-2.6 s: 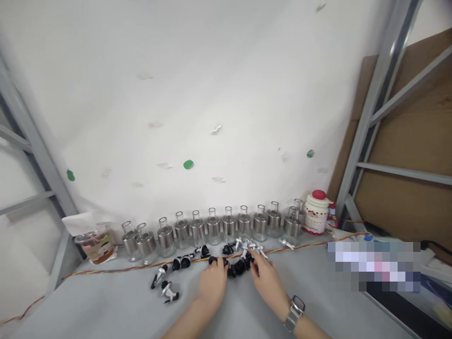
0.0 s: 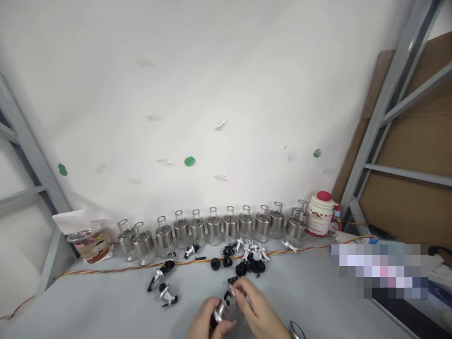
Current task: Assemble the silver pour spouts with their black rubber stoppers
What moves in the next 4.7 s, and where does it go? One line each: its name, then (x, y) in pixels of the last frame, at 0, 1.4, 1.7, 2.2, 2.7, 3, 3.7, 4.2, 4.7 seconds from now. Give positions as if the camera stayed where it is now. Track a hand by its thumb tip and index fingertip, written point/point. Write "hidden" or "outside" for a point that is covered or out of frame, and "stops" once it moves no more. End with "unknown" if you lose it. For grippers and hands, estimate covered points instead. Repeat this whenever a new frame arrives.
silver pour spout: (221, 311) (222, 314) (206, 301) (216, 305) (217, 331) (218, 334) (219, 310) (224, 314) (226, 315)
black rubber stopper: (214, 321) (215, 325) (201, 309) (209, 309) (211, 312) (212, 313) (214, 317) (216, 321) (217, 323)
left hand: (230, 319)/(226, 310) (231, 323)/(223, 325) (219, 303)/(213, 307) (215, 313)/(216, 299) (218, 333)/(224, 325) (219, 332)/(223, 329) (230, 311)/(221, 303) (233, 315)/(227, 315) (234, 317)/(229, 319)
right hand: (236, 290)/(232, 298) (227, 298)/(236, 310) (246, 263)/(249, 275) (237, 282)/(229, 277) (223, 325)/(223, 323) (223, 320)/(229, 327) (256, 256)/(250, 247) (259, 282)/(249, 283) (255, 281)/(246, 280)

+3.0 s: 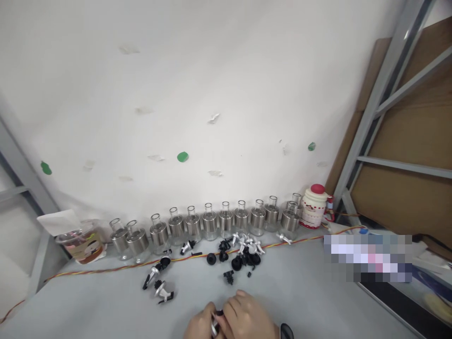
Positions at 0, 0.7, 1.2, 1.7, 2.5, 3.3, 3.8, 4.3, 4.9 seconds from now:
silver pour spout: (215, 327) (215, 304) (220, 307) (222, 308) (220, 307) (221, 305) (217, 296) (232, 269) (235, 268)
black rubber stopper: (208, 307) (210, 310) (212, 315) (213, 316) (212, 313) (217, 308) (212, 297) (213, 275) (214, 275)
left hand: (215, 325)/(220, 321) (226, 304)/(217, 297) (229, 308)/(223, 308) (230, 310)/(225, 311) (232, 324)/(216, 294) (219, 305)/(220, 306) (212, 290)/(216, 297) (213, 273)/(211, 275) (186, 253)/(188, 249)
right hand: (218, 313)/(225, 319) (251, 250)/(245, 241) (254, 275)/(244, 276) (251, 274)/(241, 273) (224, 291)/(230, 310) (222, 290)/(225, 310) (223, 290)/(227, 307) (238, 265)/(238, 275) (242, 274)/(234, 257)

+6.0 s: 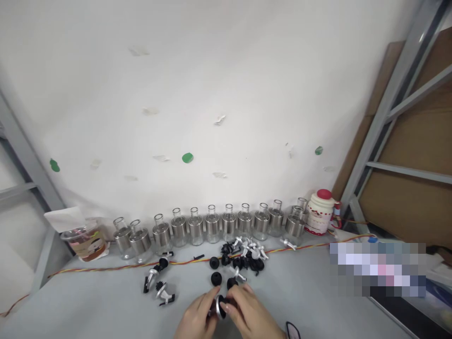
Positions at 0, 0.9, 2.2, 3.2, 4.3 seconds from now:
silver pour spout: (218, 307) (219, 301) (233, 293) (230, 298) (228, 293)
black rubber stopper: (223, 307) (225, 303) hidden (238, 304) (239, 297)
left hand: (208, 316)/(222, 289) (205, 307)/(215, 293) (218, 296)/(212, 315) (224, 294)/(227, 301) (210, 276)/(212, 270)
right hand: (226, 304)/(228, 311) (230, 329)/(217, 280) (237, 299)/(230, 292) (235, 306)/(223, 286) (226, 303)/(225, 276)

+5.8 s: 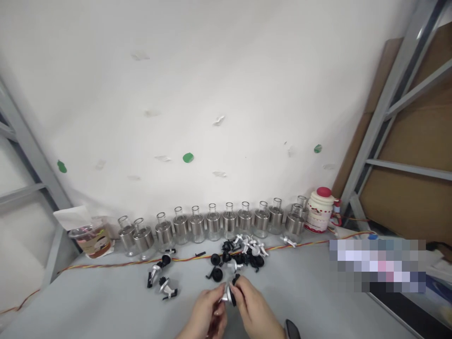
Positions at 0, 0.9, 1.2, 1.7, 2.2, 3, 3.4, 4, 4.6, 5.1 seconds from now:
silver pour spout: (227, 295) (227, 293) (218, 291) (199, 266) (194, 270) stops
silver pour spout: (167, 288) (167, 288) (167, 288) (167, 288) (187, 289) (220, 290) (221, 292) (218, 297) (218, 301) (222, 308)
black rubber stopper: (233, 296) (232, 292) (231, 291) (253, 266) stops
black rubber stopper: (162, 281) (162, 281) (162, 281) (162, 281) (180, 282) (215, 285) (215, 288) hidden hidden hidden
left hand: (221, 274)/(220, 312) (221, 276)/(218, 306) (215, 273)/(208, 303) (200, 271)/(197, 258) (173, 276)/(170, 273) (220, 292)/(219, 272) (221, 293)/(216, 273) (215, 283)/(221, 286) (224, 309)/(222, 295) (226, 320)/(221, 305)

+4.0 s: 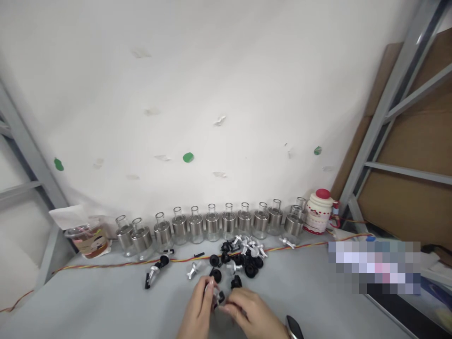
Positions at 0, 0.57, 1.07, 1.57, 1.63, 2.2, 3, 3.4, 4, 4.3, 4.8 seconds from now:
silver pour spout: (217, 299) (217, 302) (221, 310) (225, 316) (224, 318) (217, 300) (221, 298) (223, 296) (228, 299) (227, 306) (226, 303)
black rubber stopper: hidden hidden hidden hidden (214, 319) (213, 308) (214, 301) (215, 298) (222, 298) (220, 303) (222, 304)
left hand: (214, 284)/(220, 287) (223, 311)/(221, 296) (224, 322)/(220, 307) (229, 329)/(221, 310) (228, 332)/(220, 312) (212, 280)/(226, 309) unknown
right hand: (226, 304)/(229, 315) (226, 299)/(234, 314) (228, 299)/(231, 313) (229, 294)/(237, 306) (234, 283)/(240, 294) (231, 298)/(225, 267) (251, 269)/(239, 276) (242, 266)/(237, 274) (227, 282)/(230, 311) (224, 290)/(225, 305) (228, 291)/(227, 308)

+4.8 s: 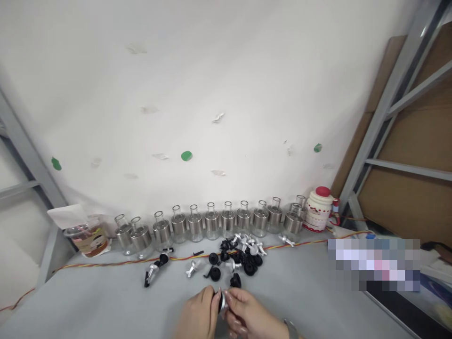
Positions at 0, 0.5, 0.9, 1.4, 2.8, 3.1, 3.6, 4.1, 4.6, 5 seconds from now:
silver pour spout: (224, 301) (225, 300) (223, 298) (223, 294) (236, 245) stops
silver pour spout: (152, 271) (152, 271) (152, 271) (152, 271) hidden (156, 268) (210, 283) (220, 289) (219, 290) (223, 289)
silver pour spout with black stopper: (164, 257) (164, 257) (164, 257) (164, 257) (164, 257) (169, 258) (180, 258) stops
black rubber stopper: (220, 302) (218, 296) (218, 298) (217, 295) (179, 284) stops
left hand: (216, 294)/(217, 304) (216, 295)/(218, 304) (217, 285)/(224, 302) (213, 288)/(217, 300) (164, 265)/(159, 260) (158, 270)/(157, 269) (212, 287)/(212, 275) (216, 299)/(218, 279) (215, 300)/(222, 282) (222, 293)/(217, 308)
right hand: (226, 290)/(226, 306) (228, 281)/(225, 304) (230, 295)/(227, 306) (228, 280)/(233, 304) (247, 256)/(248, 240) (245, 260)/(246, 249) (231, 287)/(223, 270) (228, 281)/(228, 290) (228, 281)/(228, 289) (231, 278)/(230, 292)

